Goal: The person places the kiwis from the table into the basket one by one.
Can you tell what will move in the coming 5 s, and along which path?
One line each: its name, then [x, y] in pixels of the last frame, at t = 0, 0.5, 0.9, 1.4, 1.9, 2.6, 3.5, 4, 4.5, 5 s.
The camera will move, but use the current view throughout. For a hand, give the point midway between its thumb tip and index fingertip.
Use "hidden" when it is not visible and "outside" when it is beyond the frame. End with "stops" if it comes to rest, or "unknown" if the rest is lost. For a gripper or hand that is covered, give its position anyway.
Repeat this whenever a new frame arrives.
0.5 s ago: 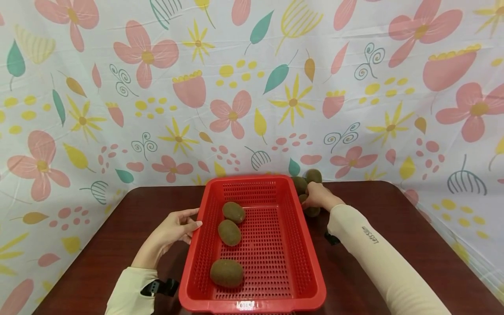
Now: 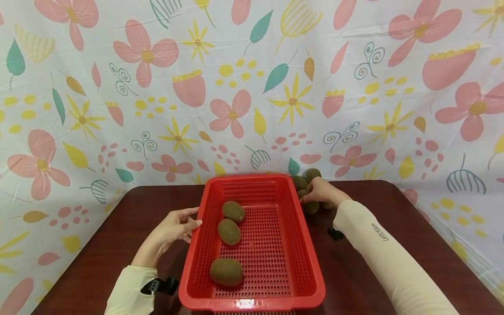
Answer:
brown kiwi: [309, 202] [310, 197] [314, 190] [309, 182] [297, 177] [271, 183] [250, 214] [248, 232] [250, 245] [251, 254]
right hand: [316, 200] [318, 196] [318, 189] [319, 181] [304, 175] [275, 180] [252, 211] [254, 233] [257, 240] [256, 248]

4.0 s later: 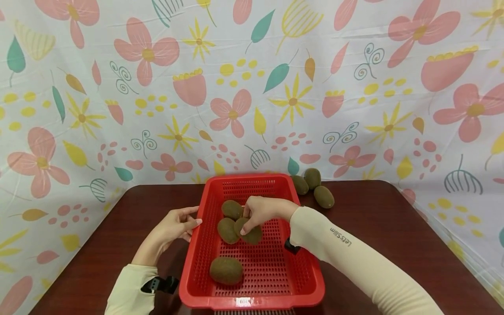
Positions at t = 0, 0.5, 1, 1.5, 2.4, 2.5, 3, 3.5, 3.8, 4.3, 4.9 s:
brown kiwi: [248, 231] [250, 244] [251, 253] stops
right hand: [254, 232] [257, 239] [256, 246] [256, 248] [262, 197] [267, 192] [302, 172] [325, 175] [332, 182] [331, 188] [329, 195]

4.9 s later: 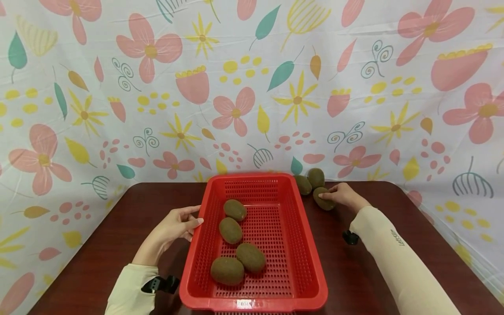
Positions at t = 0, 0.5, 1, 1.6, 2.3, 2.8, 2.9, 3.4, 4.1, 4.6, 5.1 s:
brown kiwi: [324, 199] [325, 197] [323, 193] [316, 183] [296, 171] [272, 175] [269, 176] [256, 194] [256, 222] [258, 231] [259, 230]
right hand: [333, 195] [333, 194] [331, 186] [325, 177] [304, 165] [281, 169] [277, 171] [263, 192] [261, 219] [264, 224] [265, 224]

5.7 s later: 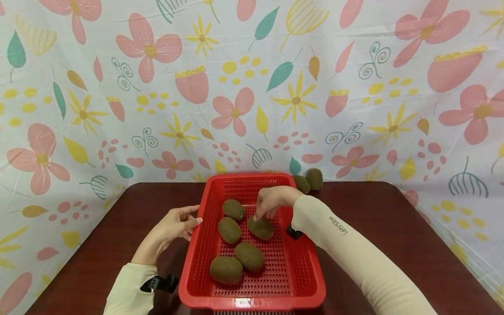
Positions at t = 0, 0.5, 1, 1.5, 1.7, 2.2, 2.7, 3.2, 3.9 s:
right hand: [264, 219] [267, 194] [287, 168] [303, 169] [306, 172] [303, 179] [304, 181] [306, 186] [313, 176]

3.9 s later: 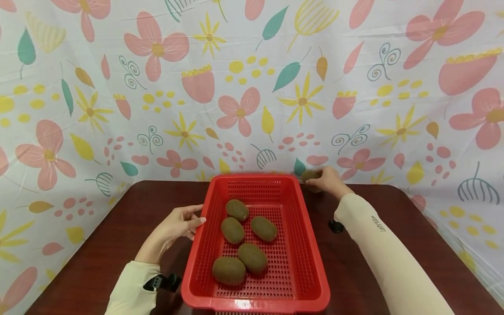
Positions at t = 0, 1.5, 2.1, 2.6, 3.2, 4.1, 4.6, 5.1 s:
brown kiwi: [312, 180] [266, 172] [254, 191] [254, 201] [255, 204] stops
right hand: [318, 178] [272, 169] [260, 191] [260, 198] [261, 201] [264, 188] [291, 166] [326, 166]

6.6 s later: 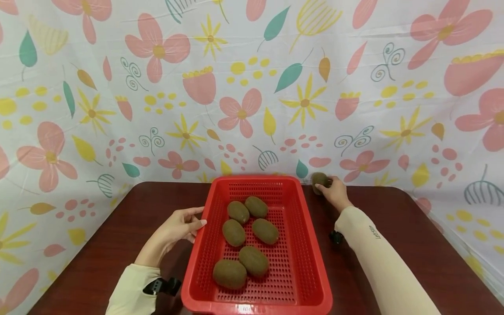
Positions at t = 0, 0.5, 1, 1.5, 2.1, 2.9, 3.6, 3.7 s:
brown kiwi: [320, 183] [320, 181] [319, 179] [299, 172] [266, 199] [255, 231] [255, 235] [256, 236]
right hand: [331, 181] [331, 179] [330, 174] [312, 168] [275, 195] [261, 226] [260, 230] [261, 230]

